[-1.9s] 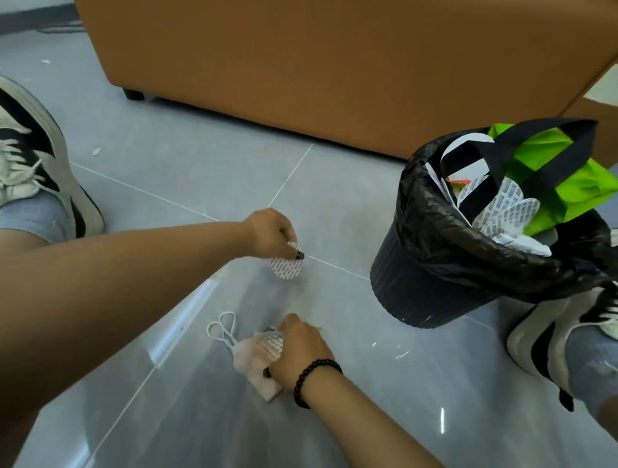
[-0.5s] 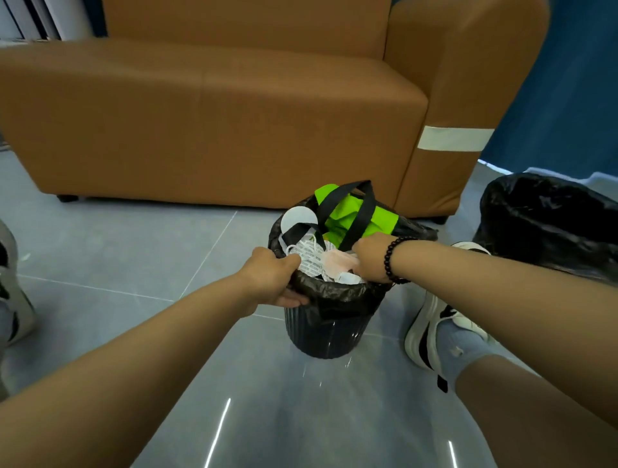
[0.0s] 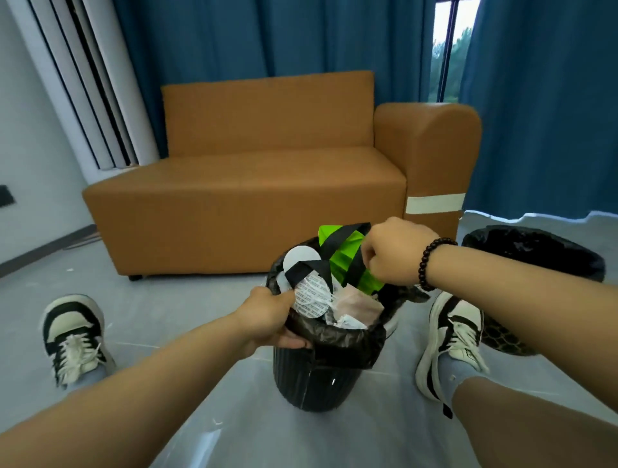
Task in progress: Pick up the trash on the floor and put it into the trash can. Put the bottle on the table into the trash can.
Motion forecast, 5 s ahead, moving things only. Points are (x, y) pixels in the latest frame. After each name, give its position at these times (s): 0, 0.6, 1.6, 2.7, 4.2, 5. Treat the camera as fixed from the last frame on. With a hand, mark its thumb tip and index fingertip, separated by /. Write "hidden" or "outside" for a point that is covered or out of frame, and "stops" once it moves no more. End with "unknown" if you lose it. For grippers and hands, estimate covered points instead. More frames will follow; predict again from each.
black ribbed trash can with liner: (328, 328) (288, 396) (293, 276) outside outside outside
left hand: (301, 298)/(305, 312) (238, 253)/(258, 298) (274, 260)/(268, 266) (547, 71)/(545, 74) outside outside/(610, 318)
right hand: (377, 254)/(369, 264) (281, 243)/(268, 181) (293, 242)/(299, 245) (609, 49)/(582, 45) outside outside

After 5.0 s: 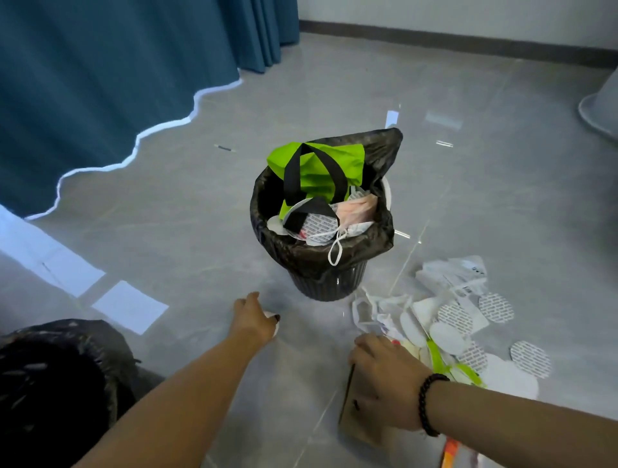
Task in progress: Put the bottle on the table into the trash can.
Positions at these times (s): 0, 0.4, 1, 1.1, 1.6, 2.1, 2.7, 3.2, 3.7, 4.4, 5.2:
plain white round seal: (273, 324) (274, 352) (266, 359) (275, 346) (245, 195) (268, 206) stops
brown cardboard piece: (362, 410) (359, 425) (367, 418) (367, 412) (352, 393) (368, 404) (354, 348) (380, 332) (409, 444) (389, 446) (389, 428)
left hand: (277, 317)/(255, 295) (283, 330)/(259, 329) (278, 349)/(254, 348) (282, 337)/(266, 348) (242, 207)/(237, 201) (258, 226)/(257, 222) (341, 306)/(323, 282) (316, 318)/(311, 287) (373, 339)/(379, 320) (362, 340)/(364, 322) (353, 330)/(354, 328)
right hand: (354, 390)/(348, 358) (384, 427)/(385, 428) (377, 428)/(350, 361) (378, 417)/(350, 356) (373, 413)/(372, 384) (372, 422)/(354, 340) (373, 447)/(361, 310) (437, 292)/(433, 275) (395, 337)/(375, 327) (398, 336)/(387, 317) (397, 327)/(390, 317)

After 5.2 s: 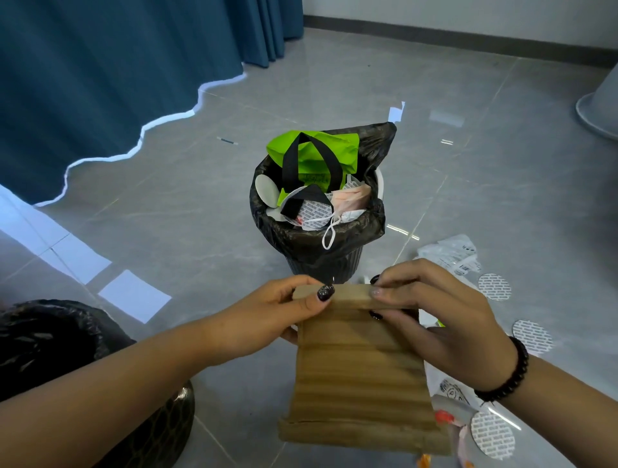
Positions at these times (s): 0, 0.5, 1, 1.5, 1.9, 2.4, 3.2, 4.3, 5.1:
brown cardboard piece: (359, 367) (351, 330) (338, 320) (331, 306) (334, 282) (350, 170) (304, 235) (308, 206) (308, 206)
white plastic bag with red print: (446, 386) (446, 386) (446, 386) (446, 386) (446, 386) (446, 386) (446, 386) (445, 345) (479, 349)
green and white wrapper strip: (463, 342) (463, 342) (463, 342) (463, 342) (463, 342) (463, 342) (463, 342) (458, 339) (477, 347)
left hand: (338, 298)/(341, 302) (326, 312)/(328, 280) (317, 308)/(323, 286) (314, 313)/(318, 285) (318, 307)/(319, 257) (306, 252)/(317, 240) (292, 266)/(298, 261) (398, 350)/(405, 339) (418, 360)/(430, 352)
right hand: (380, 301)/(375, 292) (379, 302)/(365, 268) (373, 310)/(358, 269) (371, 317)/(354, 293) (373, 293)/(364, 269) (373, 176)/(365, 145) (306, 239)/(326, 250) (468, 353)/(464, 333) (503, 370)/(484, 355)

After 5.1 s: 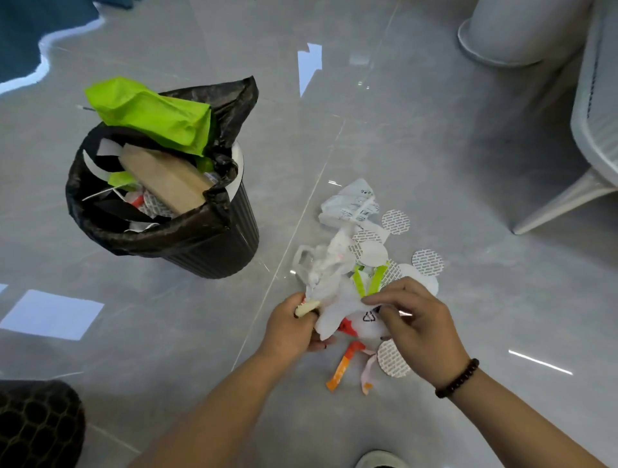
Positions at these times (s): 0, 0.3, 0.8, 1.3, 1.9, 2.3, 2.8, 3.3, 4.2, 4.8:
white plastic bag with red print: (338, 299) (324, 297) (294, 303) (310, 268) (327, 297) (280, 271) (291, 243) (74, 236) (136, 228) (156, 226)
left hand: (317, 314)/(328, 303) (297, 318)/(327, 303) (282, 279)/(300, 276) (296, 270)/(288, 263) (318, 323)/(329, 290) (280, 273)/(272, 267) (283, 244)/(280, 246) (108, 269)/(101, 241) (124, 249)/(123, 259) (139, 251)/(150, 262)
right hand: (382, 307)/(361, 298) (337, 257)/(326, 207) (309, 288)/(320, 303) (323, 285)/(316, 270) (320, 253)/(312, 242) (304, 304)/(297, 304) (306, 236)/(309, 228) (95, 235)/(74, 223) (125, 226)/(151, 219) (199, 200)/(176, 216)

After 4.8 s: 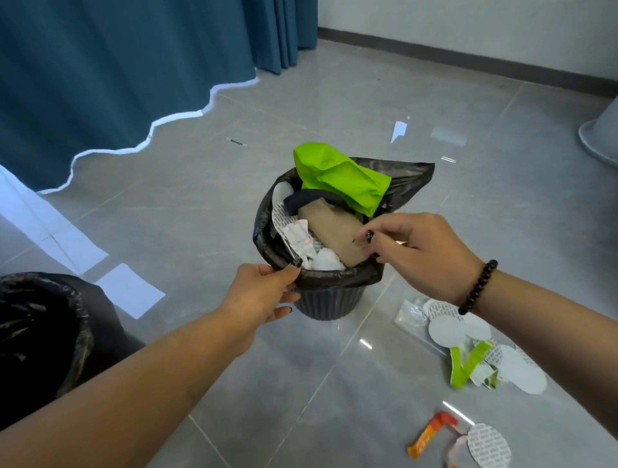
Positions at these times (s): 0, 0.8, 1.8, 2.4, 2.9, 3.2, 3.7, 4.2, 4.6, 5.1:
orange and red wrapper strip: (431, 430) (447, 420) (439, 415) (461, 415) (429, 423) (441, 400) (458, 396) (467, 407) (446, 386) (427, 372)
bunch of white and printed round seals: (489, 447) (492, 443) (538, 393) (500, 386) (518, 414) (511, 413) (513, 424) (548, 430) (554, 364) (531, 374)
printed round seal: hidden hidden hidden (484, 394) (484, 394) (484, 394) (482, 393) (505, 416) (486, 385) (473, 373)
left hand: (298, 263)/(297, 274) (468, 440)/(436, 399) (445, 412)/(433, 397) (454, 399)/(456, 394) (432, 404)/(446, 400) (460, 407)/(460, 407) (469, 397)/(470, 364) (489, 416)/(487, 390) (467, 387)/(457, 396) (457, 372)/(449, 375)
right hand: (372, 235)/(352, 243) (488, 464)/(490, 417) (520, 389)/(537, 379) (497, 389)/(488, 372) (520, 418)/(512, 390) (511, 426)/(505, 384) (502, 429)/(511, 419) (538, 435)/(534, 422) (543, 370)/(550, 349) (527, 377)/(533, 368)

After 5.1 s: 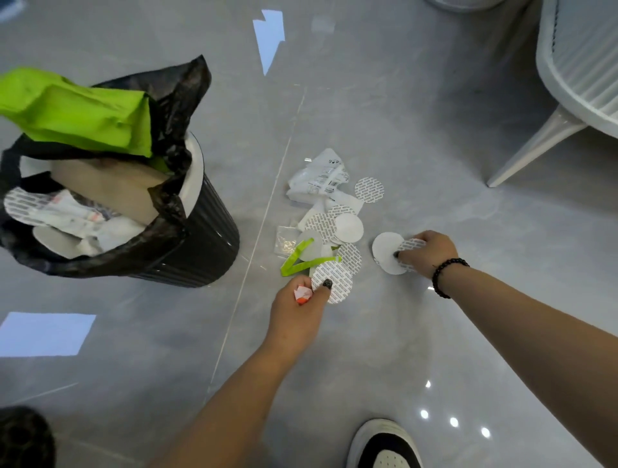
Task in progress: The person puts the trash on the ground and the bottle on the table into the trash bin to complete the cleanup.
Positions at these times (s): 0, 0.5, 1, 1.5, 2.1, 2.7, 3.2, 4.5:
orange and red wrapper strip: (302, 295) (251, 302) outside outside (10, 355) outside (22, 263) (58, 187)
bunch of white and printed round seals: (396, 253) (349, 259) (153, 196) (71, 234) stops
printed round seal: (332, 282) (279, 293) outside outside outside stops
left hand: (328, 283)/(326, 287) (279, 287)/(277, 303) (13, 273)/(15, 305) outside outside outside (30, 300)/outside (93, 292)/(110, 278)
right hand: (400, 254)/(405, 243) (345, 264)/(346, 250) (167, 198)/(139, 183) (65, 168)/(34, 147) (87, 183)/(38, 185) (68, 213)/(23, 206) outside (268, 208)/(244, 206)

